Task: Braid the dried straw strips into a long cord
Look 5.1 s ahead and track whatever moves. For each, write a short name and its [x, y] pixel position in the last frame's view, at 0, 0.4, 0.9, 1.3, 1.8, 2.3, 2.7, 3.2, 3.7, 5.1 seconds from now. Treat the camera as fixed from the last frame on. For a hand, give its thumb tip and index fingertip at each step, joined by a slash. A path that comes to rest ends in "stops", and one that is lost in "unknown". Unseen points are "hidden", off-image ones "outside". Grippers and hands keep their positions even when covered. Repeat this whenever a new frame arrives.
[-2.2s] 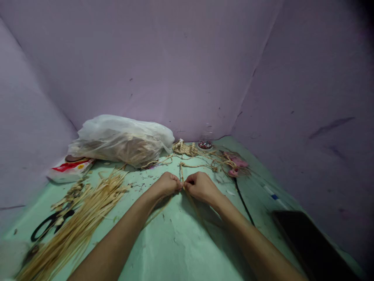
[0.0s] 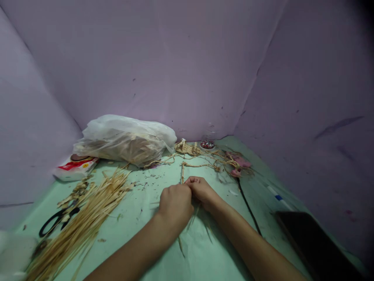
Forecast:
left hand: [187, 200]/[189, 198] [181, 188]/[179, 193] [183, 190]/[182, 191] [180, 192]/[181, 193] [181, 192]/[178, 191] [182, 191]/[181, 190] [183, 191]/[183, 193] [180, 191]/[179, 192] [195, 209]/[195, 208] [180, 194]/[179, 193]
right hand: [186, 188]/[186, 187] [186, 189]/[185, 189] [185, 188]/[185, 191] [189, 188]/[187, 189] [185, 196]/[183, 198] unknown

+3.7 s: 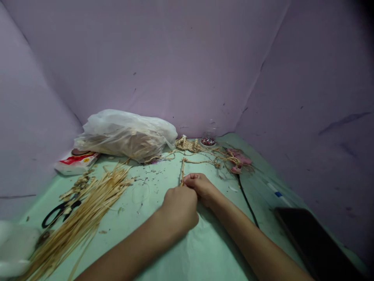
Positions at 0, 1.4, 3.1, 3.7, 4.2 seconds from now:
left hand: [195, 203]/[196, 203] [180, 188]/[180, 188] [183, 191]/[179, 195] [183, 184]/[185, 191] [185, 190]/[182, 190]
right hand: [185, 185]/[185, 184] [184, 195]/[182, 196] [185, 186]/[184, 188] [185, 186]/[188, 190] [190, 188]/[189, 190]

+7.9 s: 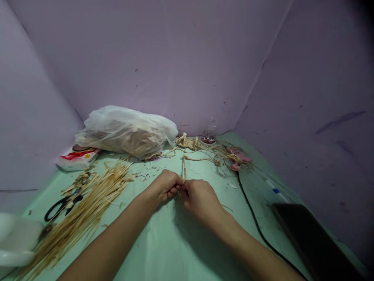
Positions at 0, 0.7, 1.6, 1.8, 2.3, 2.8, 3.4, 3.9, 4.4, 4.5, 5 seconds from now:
left hand: [183, 186]/[180, 185] [182, 185]/[178, 185] [190, 202]/[190, 201] [177, 172]/[178, 176] [182, 189]/[179, 189] [185, 189]/[180, 185] [185, 187]/[182, 188] [180, 190]/[180, 193] [188, 200]/[189, 199] [183, 185]/[182, 186] [183, 189]/[182, 192]
right hand: [185, 192]/[184, 195] [186, 179]/[186, 181] [187, 186]/[187, 184] [186, 186]/[186, 187] [187, 189]/[185, 188] [190, 193]/[189, 195] [187, 179]/[186, 182] [185, 188]/[186, 190] [186, 187]/[185, 186] [185, 186]/[184, 185] [184, 191]/[183, 189]

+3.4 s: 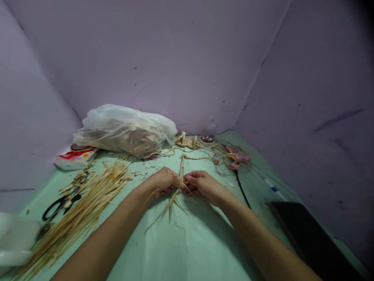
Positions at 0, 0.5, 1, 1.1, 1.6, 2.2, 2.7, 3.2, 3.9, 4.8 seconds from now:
left hand: [184, 186]/[181, 186] [179, 189]/[180, 192] [188, 199]/[188, 198] [182, 184]/[182, 185] [182, 188]/[182, 191] [183, 190]/[181, 188] [182, 190]/[183, 190] [178, 191]/[179, 191] [181, 203]/[182, 201] [176, 193]/[177, 196]
right hand: [187, 177]/[185, 181] [184, 187]/[185, 189] [185, 186]/[184, 185] [184, 185]/[183, 184] [183, 190]/[182, 188] [191, 193]/[189, 193] [185, 218]/[187, 220] [180, 187]/[182, 191] [183, 190]/[184, 188] [186, 193]/[182, 194]

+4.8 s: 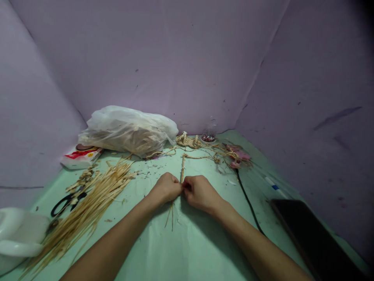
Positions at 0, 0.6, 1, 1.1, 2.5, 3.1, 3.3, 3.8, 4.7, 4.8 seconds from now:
left hand: [177, 191]/[179, 194] [180, 192]/[181, 190] [182, 190]/[181, 191] [182, 190]/[180, 190] [179, 188]/[177, 189] [171, 190]/[171, 193] [155, 180]/[154, 182] [96, 177]/[100, 177] stops
right hand: [187, 190]/[183, 192] [184, 206]/[182, 205] [193, 175]/[192, 176] [186, 182]/[185, 181] [183, 184]/[182, 182] [182, 187]/[183, 189] [182, 187]/[184, 188] [178, 187]/[183, 189] stops

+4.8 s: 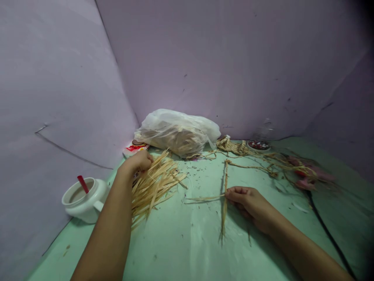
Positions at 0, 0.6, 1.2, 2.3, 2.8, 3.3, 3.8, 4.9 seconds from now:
long folded straw strip: hidden hidden hidden [240, 211] [251, 241] [250, 240] [265, 246] [270, 257]
left hand: [148, 169]/[150, 169] [156, 164]/[156, 163] [180, 176]/[183, 176] [204, 152]/[201, 153] [230, 195]/[231, 196] [228, 194]/[224, 197] [228, 198]/[229, 202] unknown
right hand: [223, 194]/[230, 198] [224, 194]/[230, 198] [224, 194]/[228, 197] [226, 196]/[229, 199] [231, 196]/[233, 196] stops

